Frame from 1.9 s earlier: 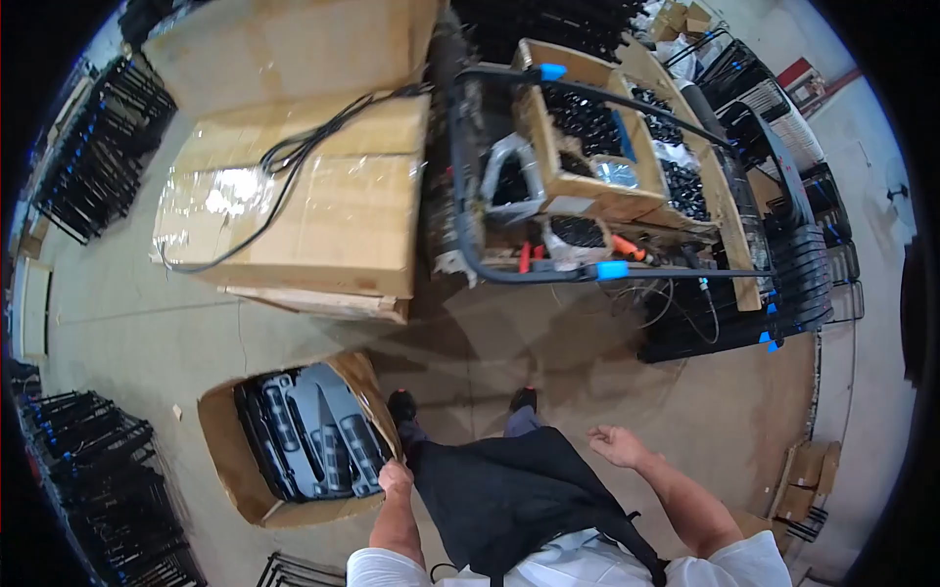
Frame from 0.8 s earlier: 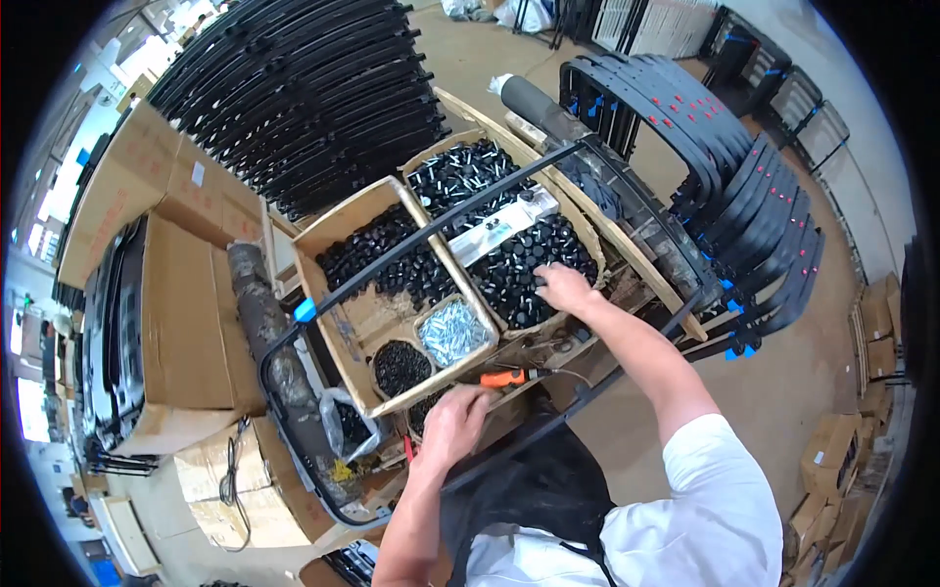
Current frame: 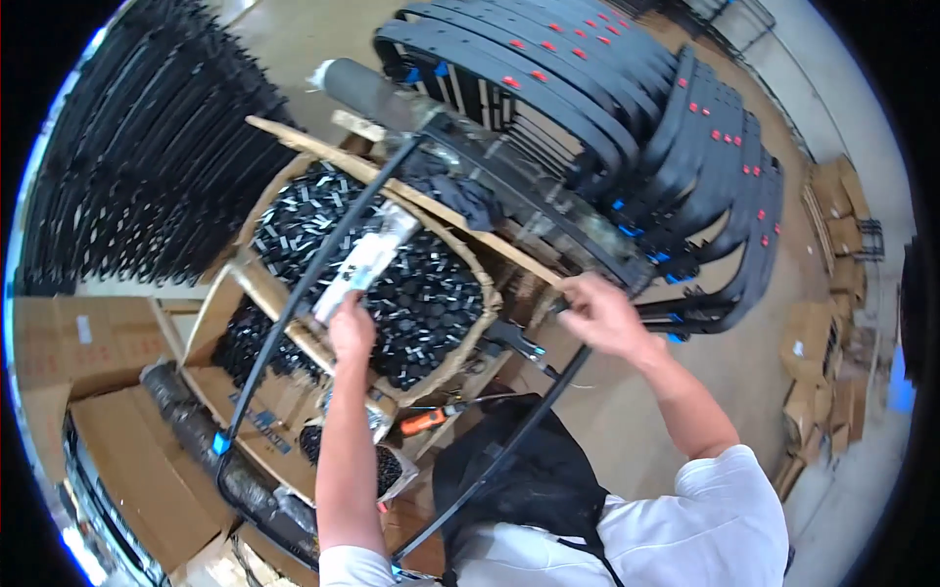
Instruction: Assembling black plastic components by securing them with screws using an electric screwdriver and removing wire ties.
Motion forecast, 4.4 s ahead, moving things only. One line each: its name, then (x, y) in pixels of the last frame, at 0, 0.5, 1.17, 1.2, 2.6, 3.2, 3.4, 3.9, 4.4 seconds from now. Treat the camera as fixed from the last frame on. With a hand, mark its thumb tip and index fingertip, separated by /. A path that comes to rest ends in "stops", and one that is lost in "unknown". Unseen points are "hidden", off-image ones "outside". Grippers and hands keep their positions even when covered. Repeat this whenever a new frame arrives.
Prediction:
black knob screw: (561, 304) (643, 300) (633, 297) (636, 298) (650, 303) (644, 295) (646, 305) (644, 305) (637, 301)
black knob screw: (354, 301) (406, 203) (420, 131) (421, 130) (432, 131) (427, 129) (441, 133) (436, 133) (439, 125)
left hand: (368, 300)/(371, 290) (410, 204)/(414, 194) (422, 135)/(420, 122) (423, 135)/(420, 122) (430, 132)/(431, 118) (430, 131)/(431, 108) (460, 134)/(421, 104) (440, 134)/(401, 105) (457, 131)/(430, 124)
right hand: (580, 314)/(575, 293) (648, 312)/(644, 292) (637, 299)/(644, 291) (637, 301)/(644, 293) (655, 330)/(666, 315) (639, 321)/(662, 317) (650, 324)/(668, 316) (643, 314)/(655, 300) (639, 312)/(657, 302)

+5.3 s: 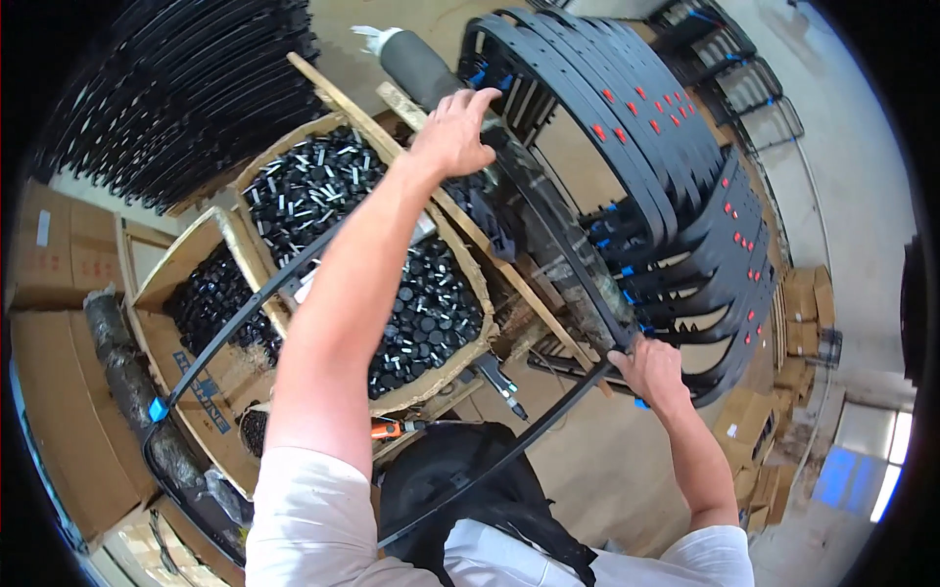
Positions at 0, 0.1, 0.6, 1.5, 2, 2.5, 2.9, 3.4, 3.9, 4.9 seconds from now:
black knob screw: (486, 135) (476, 139) (476, 140) (505, 133) (491, 135) (488, 135) (500, 135) (502, 136) hidden hidden
black knob screw: hidden hidden hidden hidden hidden hidden hidden (278, 180) (322, 400) (365, 504)
left hand: (478, 142)/(490, 99) (443, 160)/(430, 121) (359, 226)/(345, 225) (363, 227)/(349, 230) (262, 203)/(266, 199) (335, 208)/(330, 179) (344, 203)/(340, 179) (281, 175)/(289, 159) (303, 380)/(325, 372) (359, 504)/(361, 492)
right hand: (616, 349)/(637, 347) (601, 308)/(612, 301) (475, 123)/(480, 121) (526, 141)/(527, 135) (502, 138)/(515, 129) (486, 130)/(517, 130) (495, 129)/(512, 114) (503, 125)/(521, 117) (488, 120)/(505, 114) (584, 352)/(594, 331)

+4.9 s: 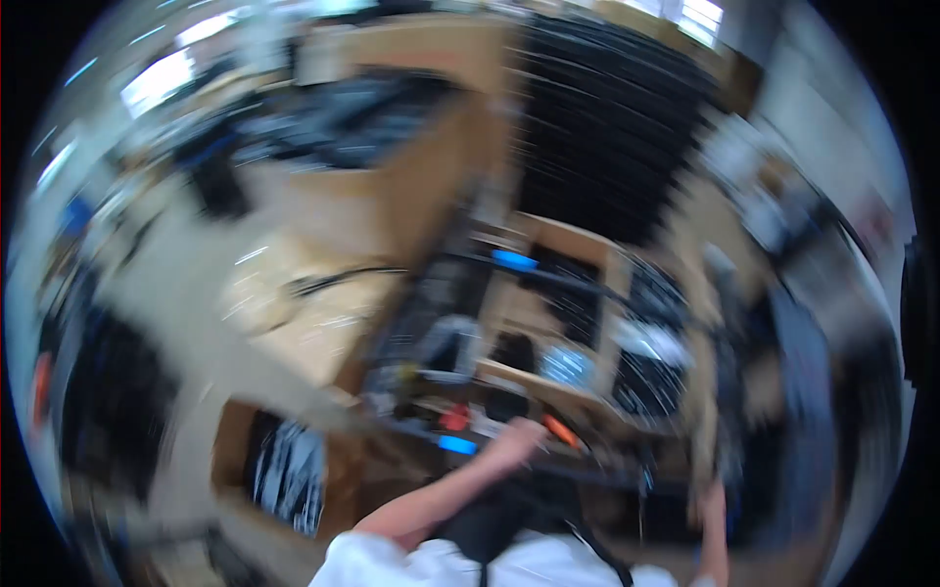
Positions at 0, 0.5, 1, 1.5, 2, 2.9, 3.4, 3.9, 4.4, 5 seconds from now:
black knob screw: (565, 432) (532, 469) (562, 463) (568, 448) (580, 433) (554, 412) (569, 443) (574, 451) (589, 478) (603, 480)
black knob screw: hidden hidden hidden hidden hidden (658, 362) (637, 292) (627, 288) stops
left hand: (541, 437)/(538, 438) (537, 447)/(542, 447) (556, 453)/(562, 447) (574, 441)/(578, 437) (588, 425)/(590, 423) (558, 410)/(564, 406) (574, 446)/(572, 433) (578, 459)/(576, 441) (587, 488)/(592, 468) (593, 493)/(610, 485)
right hand: (697, 491)/(706, 488) (723, 501)/(735, 491) (728, 478)/(726, 496) (729, 485)/(726, 501) (722, 458)/(726, 472) (655, 374)/(655, 359) (642, 297)/(635, 287) (626, 291)/(626, 282) (623, 289)/(632, 285) (619, 282)/(622, 279)

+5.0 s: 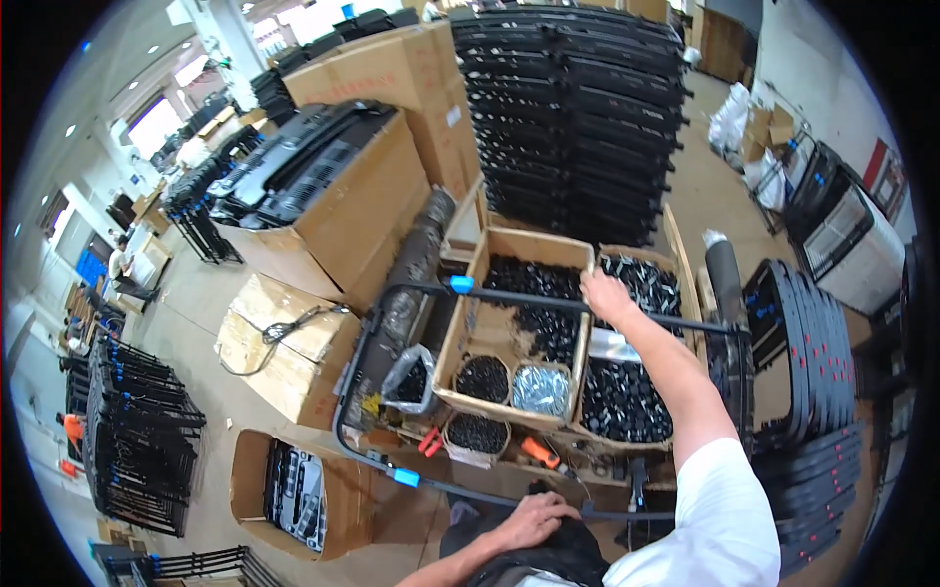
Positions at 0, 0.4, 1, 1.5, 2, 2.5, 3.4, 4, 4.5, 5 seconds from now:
black knob screw: (587, 292) (594, 296) (599, 297) (604, 303) (607, 287) (601, 293) (599, 292) (618, 308) (609, 294) (616, 293)
left hand: (556, 523)/(575, 514) (560, 512)/(573, 502) (573, 513)/(577, 500) (581, 519)/(585, 515) (574, 517)/(586, 507) (574, 518)/(582, 498) (575, 519)/(578, 493) (573, 522)/(582, 500) stops
right hand: (582, 288)/(586, 283) (595, 298)/(593, 285) (589, 298)/(605, 295) (617, 308)/(619, 299) (613, 292)/(616, 289) (609, 294)/(610, 287) (597, 286)/(615, 282) (626, 322)/(634, 309) (621, 291)/(623, 286) (628, 297)/(632, 294)

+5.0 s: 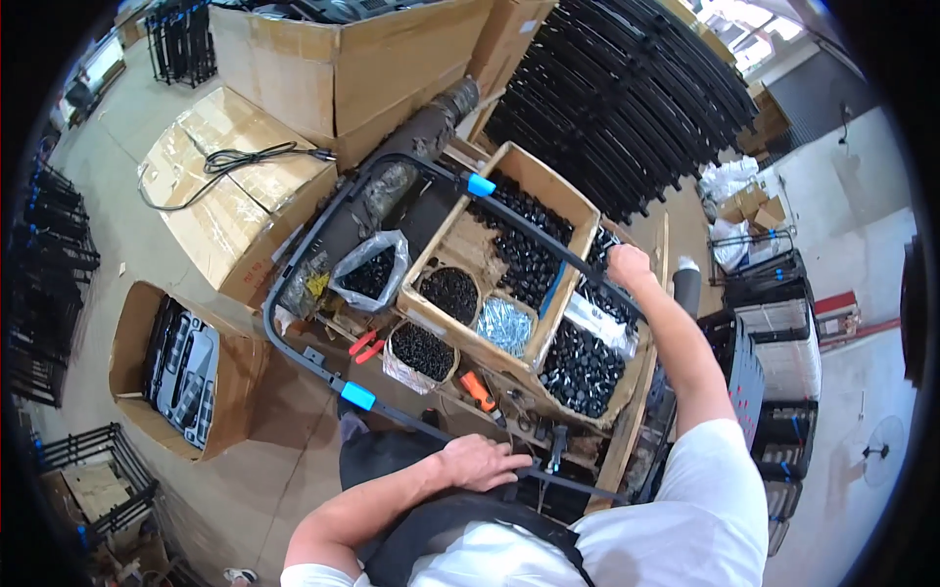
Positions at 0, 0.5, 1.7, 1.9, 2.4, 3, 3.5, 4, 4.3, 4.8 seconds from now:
black tubular frame with blue clips: (485, 340) (485, 340) (485, 340) (485, 340) (485, 340) (501, 325) (500, 327) (491, 324) (485, 305) (473, 319)
left hand: (513, 479)/(525, 461) (511, 478)/(526, 459) (505, 466)/(516, 445) (504, 462)/(530, 441) (348, 359)/(352, 343) (298, 353)/(300, 346) (300, 318)/(305, 328) (300, 314)/(308, 320) (307, 316)/(314, 324) (241, 168)/(240, 163)
right hand: (617, 274)/(619, 272) (611, 273)/(608, 270) (581, 259)/(585, 255) (579, 256)/(585, 255) (518, 467)/(529, 452) (543, 486)/(551, 477) (541, 471)/(547, 467) (537, 478)/(544, 471) (534, 466)/(549, 454) (522, 446)/(540, 441)

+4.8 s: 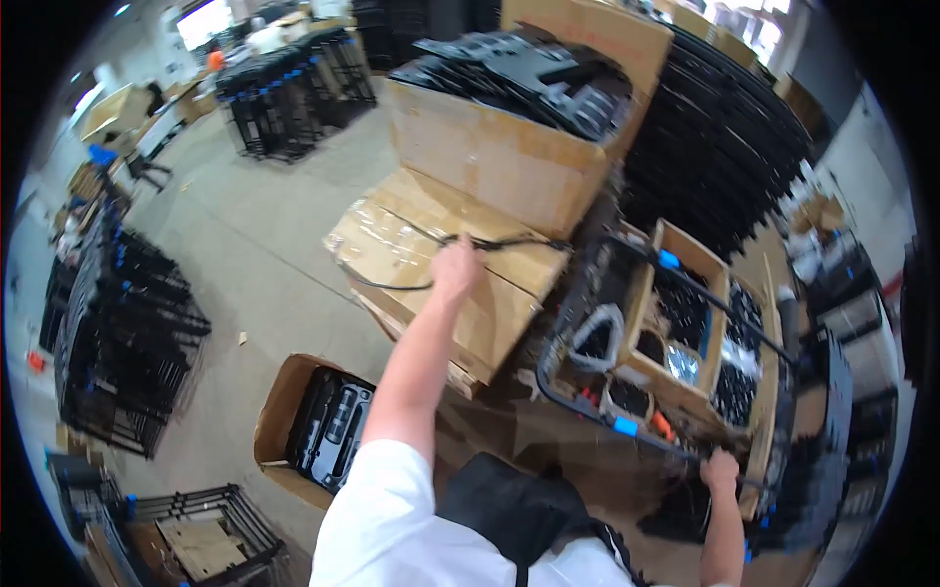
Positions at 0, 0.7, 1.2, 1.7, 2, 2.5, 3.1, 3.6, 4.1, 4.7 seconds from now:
black cable with connectors: (455, 244) (448, 263) (570, 401) (575, 393) (498, 407) (485, 429) (509, 468) (545, 460) stops
left hand: (478, 255)/(469, 250) (465, 267)/(460, 262) (538, 454)/(521, 440) (440, 328)/(440, 286) (480, 328)/(502, 302) (472, 366)/(492, 357) (533, 421)/(533, 427) (557, 413)/(558, 422) (549, 406)/(553, 414) (550, 409)/(551, 416)
right hand: (705, 463)/(716, 457) (669, 420)/(668, 418) (607, 303)/(589, 309) (581, 382)/(553, 400) (513, 426)/(490, 437) (502, 445)/(485, 456) (502, 480)/(492, 486) (539, 478)/(526, 484) stops

